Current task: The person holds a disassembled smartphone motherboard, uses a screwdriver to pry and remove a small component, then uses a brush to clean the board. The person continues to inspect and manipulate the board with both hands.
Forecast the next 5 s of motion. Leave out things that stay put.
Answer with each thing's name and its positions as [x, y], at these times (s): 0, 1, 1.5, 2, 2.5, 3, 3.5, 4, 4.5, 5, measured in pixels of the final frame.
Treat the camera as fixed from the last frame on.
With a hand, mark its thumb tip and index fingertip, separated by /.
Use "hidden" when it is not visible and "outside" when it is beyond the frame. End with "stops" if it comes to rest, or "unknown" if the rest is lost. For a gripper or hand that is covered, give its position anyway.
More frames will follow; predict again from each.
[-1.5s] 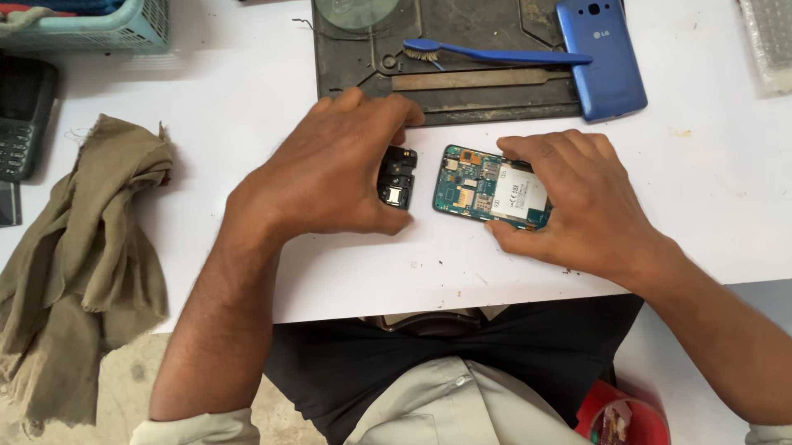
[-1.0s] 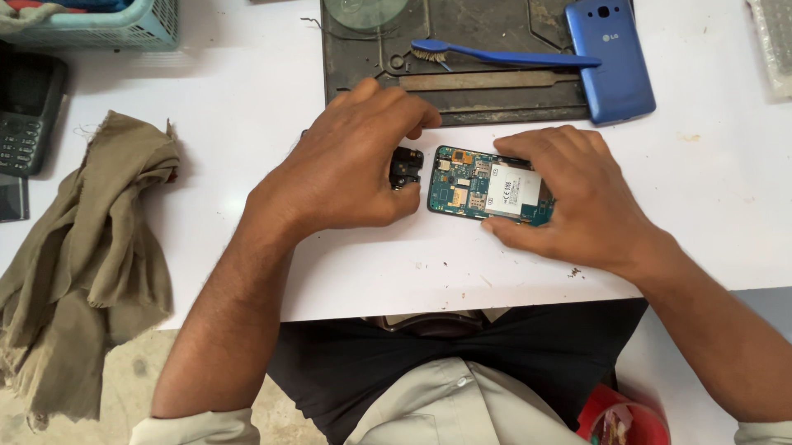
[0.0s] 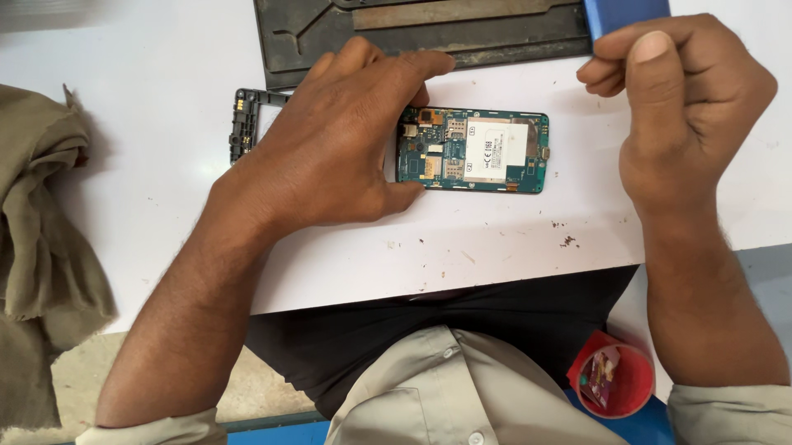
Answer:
smartphone body with exposed green motherboard: [473, 150] [483, 146] [488, 143] [491, 144] [537, 54] [594, 14] [551, 34] [542, 29] [543, 32] [548, 34]
left hand: [411, 178]/[444, 61] [418, 177]/[452, 50] [422, 183]/[456, 44] [422, 193]/[450, 36] [478, 99]/[476, 32] outside/[554, 0] [496, 80]/[509, 38] [489, 78]/[496, 41] [488, 85]/[498, 43] [495, 85]/[506, 45]
right hand: [662, 55]/[615, 67] [577, 76]/[575, 59] [547, 104]/[563, 51] [512, 201]/[510, 63] [510, 124]/[603, 7] outside/[611, 13] [569, 29]/[577, 59] [562, 24]/[555, 26] [564, 24]/[568, 67] [571, 35]/[568, 52]

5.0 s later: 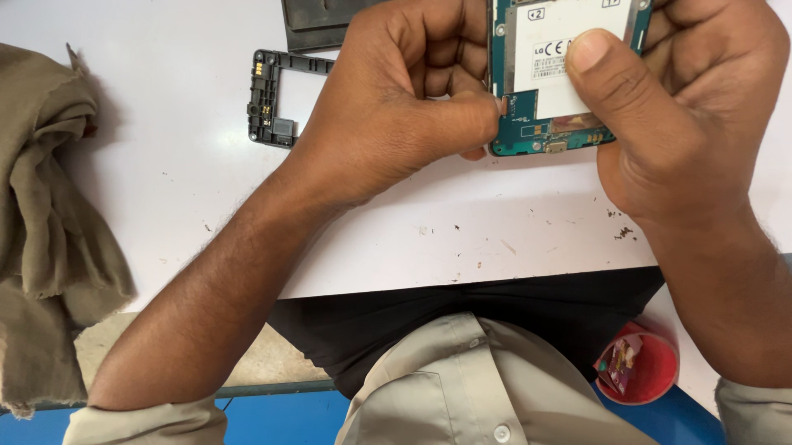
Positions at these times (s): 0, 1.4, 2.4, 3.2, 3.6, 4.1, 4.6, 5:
smartphone body with exposed green motherboard: [563, 52] [571, 64] [537, 73] [499, 46] [500, 55] [499, 54] [500, 55] [498, 34]
left hand: [497, 106]/[513, 61] [510, 111]/[524, 63] [493, 47]/[495, 61] [470, 42]/[462, 20] [476, 54]/[469, 36] [463, 61]/[460, 28] [472, 56]/[468, 27] [474, 47]/[469, 27]
right hand: [590, 56]/[587, 71] [592, 66]/[597, 73] [573, 71]/[552, 62] [618, 39]/[567, 11] [617, 44]/[570, 11] [599, 36]/[558, 8] [612, 32]/[567, 2] [621, 17]/outside

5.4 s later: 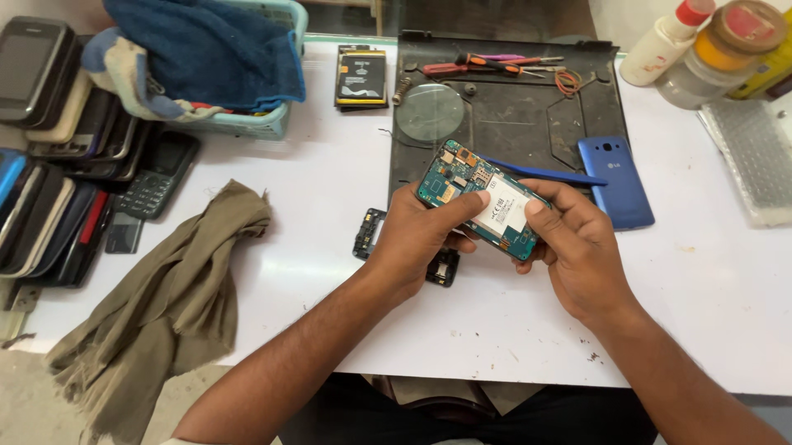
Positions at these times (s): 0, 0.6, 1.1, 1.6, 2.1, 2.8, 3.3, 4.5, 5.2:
smartphone body with exposed green motherboard: [484, 200] [444, 198] [434, 194] [431, 192] [490, 188] [487, 180] stops
orange and black screwdriver: [500, 64] [500, 64] [488, 62] [548, 60] [647, 224] [632, 248] [630, 249] [630, 255] [628, 255]
left hand: [483, 198]/[483, 200] [439, 192]/[445, 194] [428, 188]/[433, 190] [424, 187]/[430, 186] [480, 192]/[485, 184] [485, 200]/[492, 190] stops
right hand: [535, 204]/[516, 193] [526, 160]/[511, 156] [484, 59]/[488, 35] [531, 63]/[542, 52] [650, 221]/[623, 240] [621, 238]/[609, 237] [619, 242]/[611, 237] [615, 242]/[614, 238] [613, 244]/[610, 232]

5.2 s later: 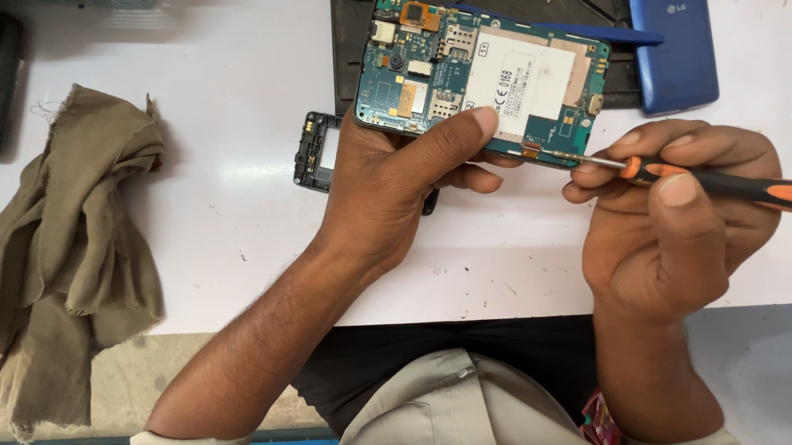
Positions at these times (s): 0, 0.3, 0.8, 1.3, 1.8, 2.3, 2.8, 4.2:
orange and black screwdriver: [676, 172] [675, 173] [675, 175] [674, 173] [676, 166] [659, 163] stops
right hand: [677, 177]/[673, 155] [676, 176]/[668, 169] [676, 176]/[668, 169] [674, 172]/[669, 167] [684, 173]/[690, 151] [665, 172]/[660, 149] [653, 165]/[643, 137] [665, 160]/[646, 138]

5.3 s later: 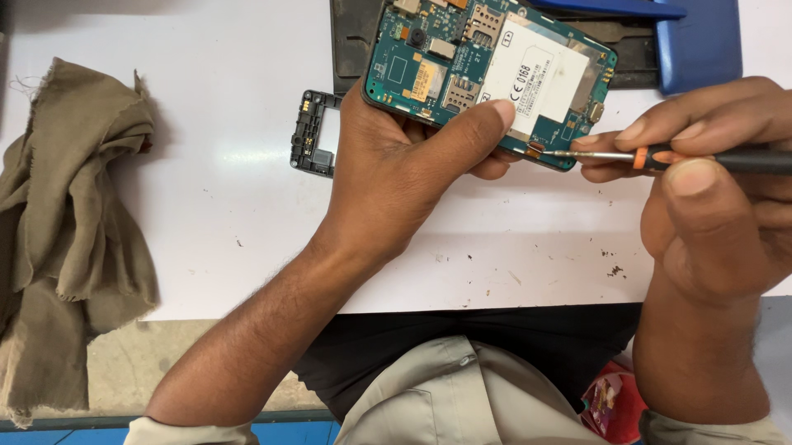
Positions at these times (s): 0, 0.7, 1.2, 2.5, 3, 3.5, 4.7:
smartphone body with exposed green motherboard: [489, 72] [491, 73] [491, 77] [490, 70] [485, 59] [496, 56] [534, 61]
orange and black screwdriver: [678, 158] [668, 154] [665, 155] [676, 164] [711, 147] [589, 153] hidden
left hand: [497, 112]/[502, 101] [498, 113]/[497, 92] [497, 116]/[501, 95] [496, 107]/[500, 95] [485, 98]/[490, 74] [488, 97]/[492, 69] [531, 112]/[527, 93]
right hand: [693, 157]/[670, 137] [674, 153]/[664, 124] [668, 156]/[662, 128] [688, 164]/[668, 141] [749, 128]/[706, 122] [599, 109]/[613, 92] [591, 139]/[569, 106]

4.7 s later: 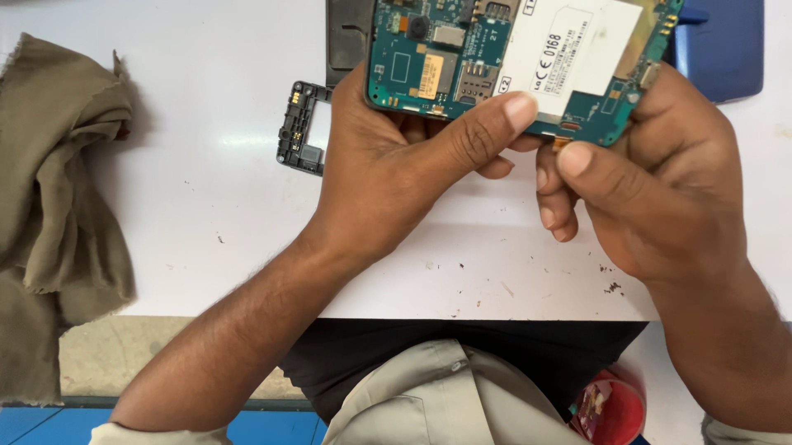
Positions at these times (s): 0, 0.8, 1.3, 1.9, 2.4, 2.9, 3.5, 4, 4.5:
smartphone body with exposed green motherboard: [520, 56] [536, 58] [542, 59] [539, 62] [544, 65] [549, 68] [550, 65] [542, 66] [547, 82]
left hand: [511, 114]/[511, 91] [509, 108]/[518, 101] [512, 108]/[529, 93] [511, 107]/[523, 95] [525, 137]/[520, 110] [525, 147]/[517, 119] [527, 145]/[519, 118] [525, 128]/[524, 108] [517, 124]/[527, 111]
right hand: [581, 146]/[560, 107] [579, 160]/[583, 102] [583, 160]/[588, 108] [578, 164]/[585, 105] [626, 138]/[584, 113] [604, 154]/[586, 114] [600, 153]/[584, 113] [644, 133]/[586, 110] [719, 109]/[585, 113]

